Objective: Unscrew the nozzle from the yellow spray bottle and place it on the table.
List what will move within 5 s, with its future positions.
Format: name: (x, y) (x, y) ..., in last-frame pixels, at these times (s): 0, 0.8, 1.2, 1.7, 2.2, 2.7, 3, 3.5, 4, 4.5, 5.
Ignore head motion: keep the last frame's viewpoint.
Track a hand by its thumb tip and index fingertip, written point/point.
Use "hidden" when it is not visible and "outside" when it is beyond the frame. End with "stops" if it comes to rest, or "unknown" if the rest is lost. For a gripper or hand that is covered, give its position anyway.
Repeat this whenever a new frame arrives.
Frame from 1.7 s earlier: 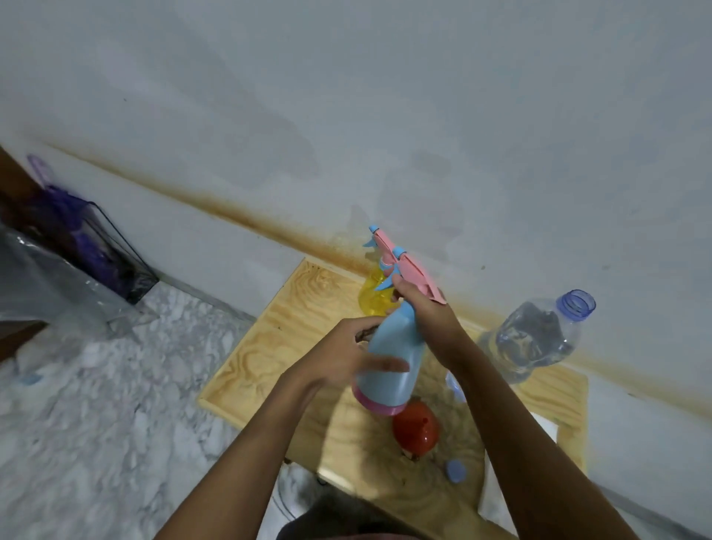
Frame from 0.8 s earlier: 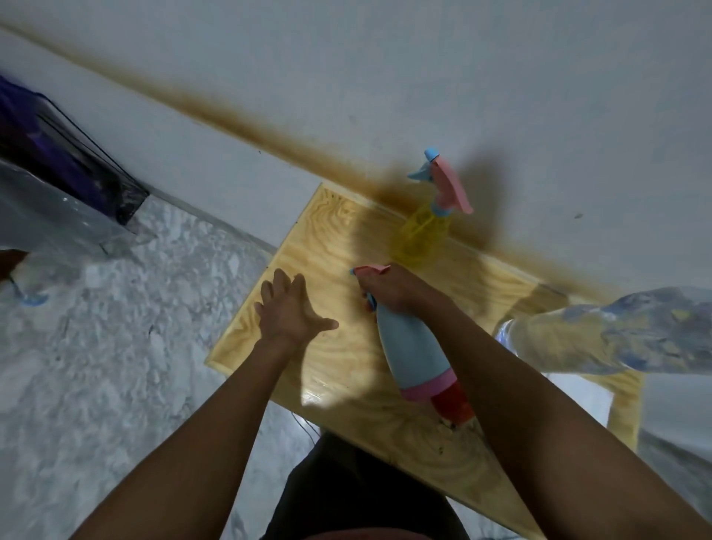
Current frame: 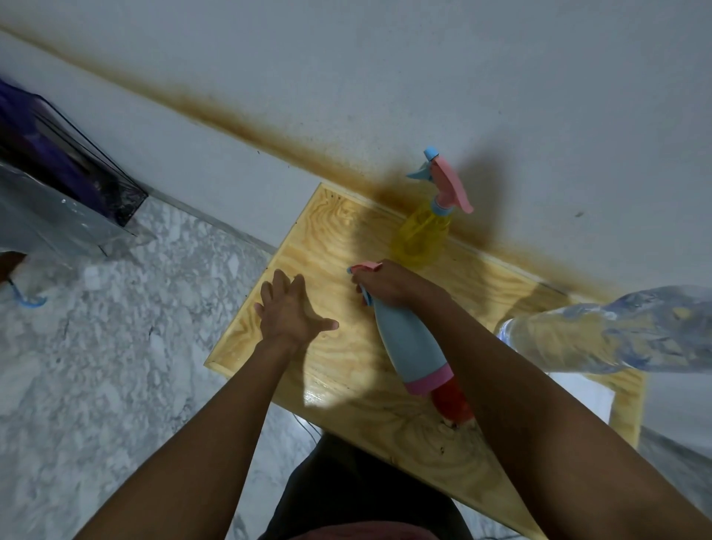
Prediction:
blue spray bottle: (407, 340) (407, 350) (405, 350) (408, 353) (367, 311) (354, 216) (359, 199) stops
yellow spray bottle: (422, 235) (422, 235) (422, 235) (422, 235) (422, 235) (422, 235) (419, 234) (425, 236) (417, 322) (421, 357) (427, 352)
pink and blue spray nozzle: (445, 184) (445, 184) (445, 184) (445, 184) (445, 184) (445, 184) (447, 180) (457, 183) (462, 250) (461, 285) (500, 281)
left hand: (339, 323)/(299, 276) (338, 323)/(298, 275) (338, 323)/(297, 274) (340, 322)/(301, 277) (392, 324)/(371, 279) (371, 232)/(359, 200) (371, 214)/(359, 175) (377, 238)/(348, 192) (446, 341)/(415, 276) (445, 379)/(435, 322) (456, 372)/(450, 321)
right hand: (351, 270)/(354, 294) (354, 278)/(358, 301) (356, 277)/(358, 300) (355, 278)/(355, 290) (354, 264)/(358, 248) (430, 237)/(454, 226) (424, 214)/(452, 198) (437, 211)/(454, 200) (432, 283)/(451, 268) (453, 311)/(444, 288) (460, 297)/(458, 298)

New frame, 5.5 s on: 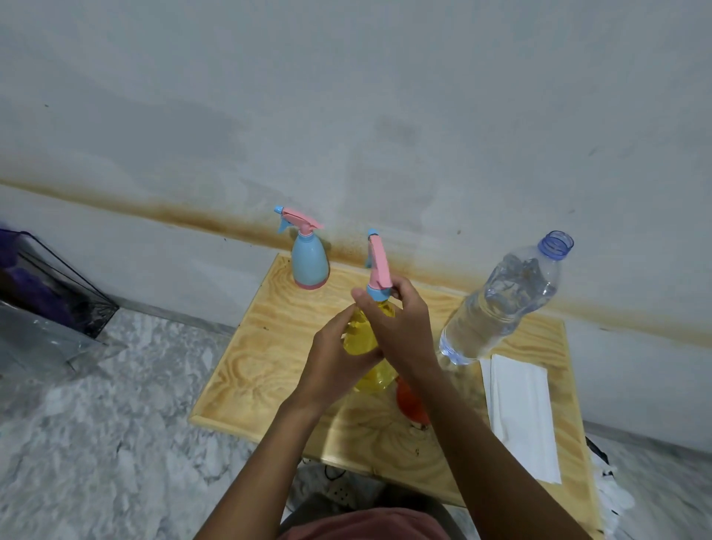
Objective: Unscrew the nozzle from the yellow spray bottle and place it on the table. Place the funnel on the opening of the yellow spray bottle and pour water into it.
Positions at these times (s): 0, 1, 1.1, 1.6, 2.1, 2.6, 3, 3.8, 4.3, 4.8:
yellow spray bottle: (368, 345) (364, 350) (365, 352) (363, 355) (363, 355) (368, 359) (377, 355) (378, 370) stops
pink and blue spray nozzle: (378, 263) (389, 278) (384, 301) (381, 328) (388, 322) stops
red funnel: (411, 401) (411, 401) (411, 401) (411, 401) (411, 401) (416, 397) (428, 369) (383, 340) (391, 329) (390, 325)
left hand: (388, 346)/(379, 302) (381, 367)/(358, 332) (385, 368)/(360, 329) (384, 367)/(364, 338) (379, 369)/(361, 332) (384, 369)/(369, 335) (393, 367)/(372, 333) (369, 325)/(370, 322) (368, 313)/(373, 309) (363, 314)/(366, 296)
right hand: (360, 288)/(371, 278) (402, 289)/(403, 279) (397, 307)/(396, 302) (390, 331)/(391, 325) (423, 359)/(426, 347) (423, 394)/(426, 384) (449, 358)/(447, 346) (412, 315)/(398, 313) (403, 316)/(395, 319) (477, 326)/(480, 324)

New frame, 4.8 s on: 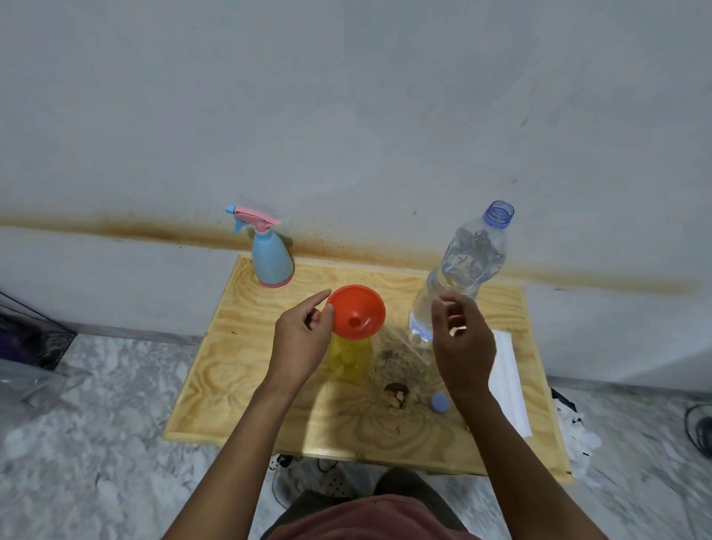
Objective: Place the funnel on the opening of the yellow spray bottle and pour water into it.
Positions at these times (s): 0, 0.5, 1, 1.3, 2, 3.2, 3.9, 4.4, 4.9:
large clear plastic water bottle: (464, 267) (463, 272) (463, 271) (462, 268) (471, 316) (459, 391) (463, 394) (467, 396) (470, 400)
right hand: (437, 301)/(440, 299) (449, 278)/(493, 244) (453, 261)/(489, 234) (459, 252)/(491, 225) (464, 277)/(470, 231) (411, 333)/(401, 310) (410, 336)/(399, 323) (413, 337)/(404, 325) (412, 338)/(407, 329)

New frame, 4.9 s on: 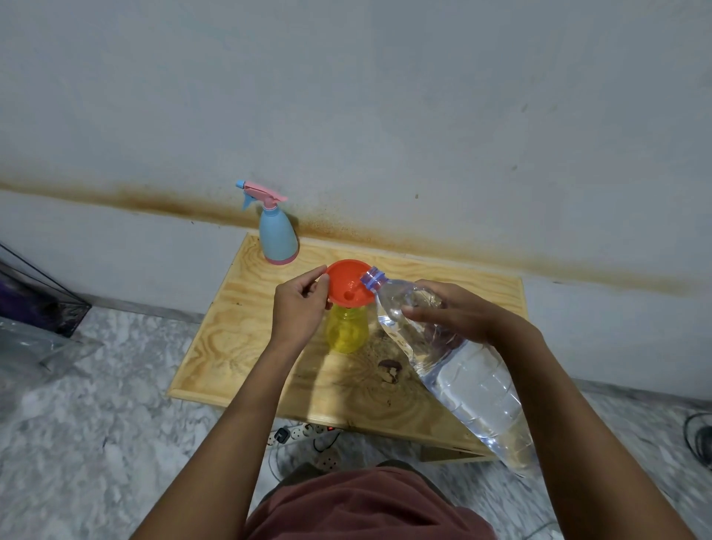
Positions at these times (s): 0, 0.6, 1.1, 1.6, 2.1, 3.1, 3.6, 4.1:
large clear plastic water bottle: (454, 367) (455, 368) (455, 368) (449, 367) (435, 326) (443, 242) (448, 238) (448, 238)
right hand: (402, 306)/(399, 300) (404, 308)/(403, 304) (403, 307)/(399, 302) (396, 312)/(394, 301) (425, 290)/(426, 256) (442, 222)/(473, 201) (444, 242)/(490, 234) (377, 269)/(371, 271)

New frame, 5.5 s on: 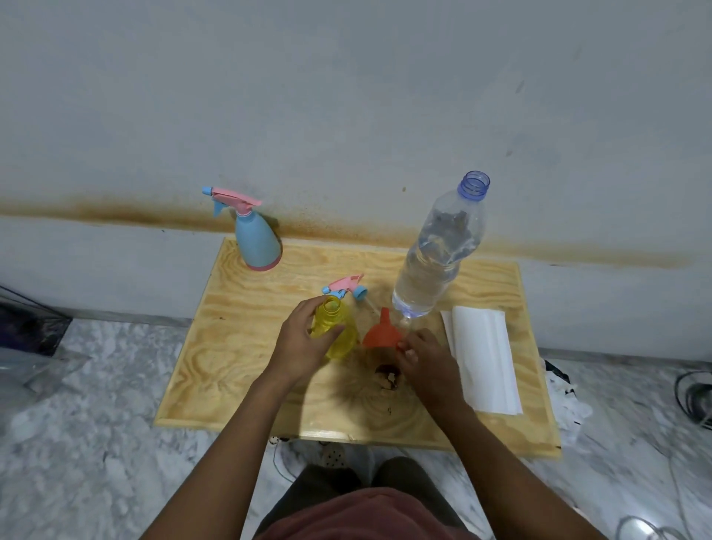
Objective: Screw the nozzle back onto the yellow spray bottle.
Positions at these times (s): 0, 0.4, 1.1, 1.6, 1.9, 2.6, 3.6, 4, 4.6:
yellow spray bottle: (335, 327) (335, 328) (333, 325) (329, 325) (330, 327) (334, 326) (330, 319) (328, 312) (334, 307)
pink and blue spray nozzle: (345, 286) (345, 286) (343, 285) (344, 274) (361, 227) (357, 224) (331, 234) (332, 225) (328, 215)
left hand: (343, 324)/(331, 297) (342, 327)/(333, 300) (343, 328)/(333, 300) (342, 328)/(333, 297) (344, 331)/(325, 297) (351, 331)/(335, 298) (356, 304)/(336, 275) (354, 298)/(329, 265) (359, 293)/(340, 260)
right hand: (398, 351)/(399, 345) (415, 358)/(411, 357) (352, 293)/(352, 286) (356, 282)/(363, 279) (365, 245)/(371, 232) (353, 246)/(349, 229) (327, 259)/(334, 250) (327, 252)/(336, 248) (349, 237)/(333, 231)

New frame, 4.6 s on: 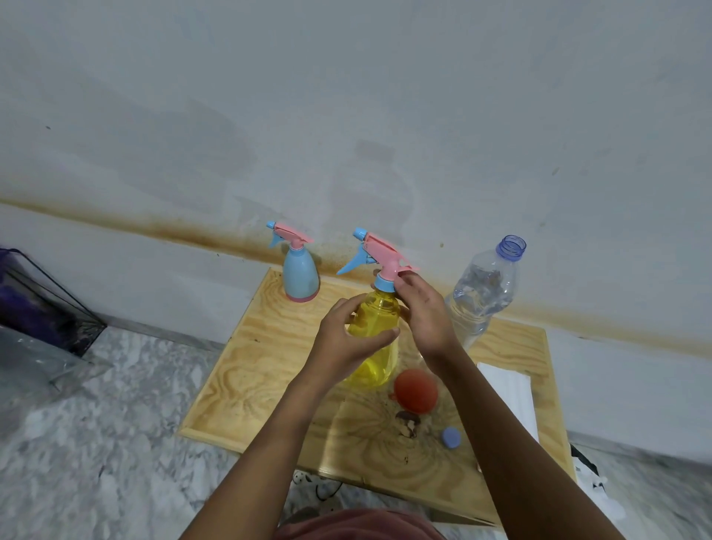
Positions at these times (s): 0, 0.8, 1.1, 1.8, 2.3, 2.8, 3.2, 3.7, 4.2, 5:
yellow spray bottle: (374, 338) (377, 330) (376, 333) (380, 339) (374, 366) (384, 385) (375, 388) (366, 387) (368, 391) (348, 334)
pink and blue spray nozzle: (383, 255) (403, 253) (392, 256) (385, 254) (394, 283) (350, 307) (326, 323) (322, 321) (325, 321) (344, 287)
left hand: (397, 328)/(382, 297) (403, 317)/(387, 283) (401, 318)/(385, 284) (401, 330)/(395, 301) (396, 358)/(392, 328) (304, 362)/(269, 338) (304, 372)/(269, 344) (303, 372)/(270, 345) (303, 372)/(270, 346) (367, 344)/(352, 316)
right hand: (395, 277)/(382, 271) (386, 275)/(387, 262) (385, 277)/(392, 263) (388, 277)/(388, 278) (367, 287)/(370, 269) (334, 314)/(328, 315) (316, 329)/(307, 330) (315, 325)/(308, 331) (316, 325)/(308, 327) (329, 298)/(336, 278)

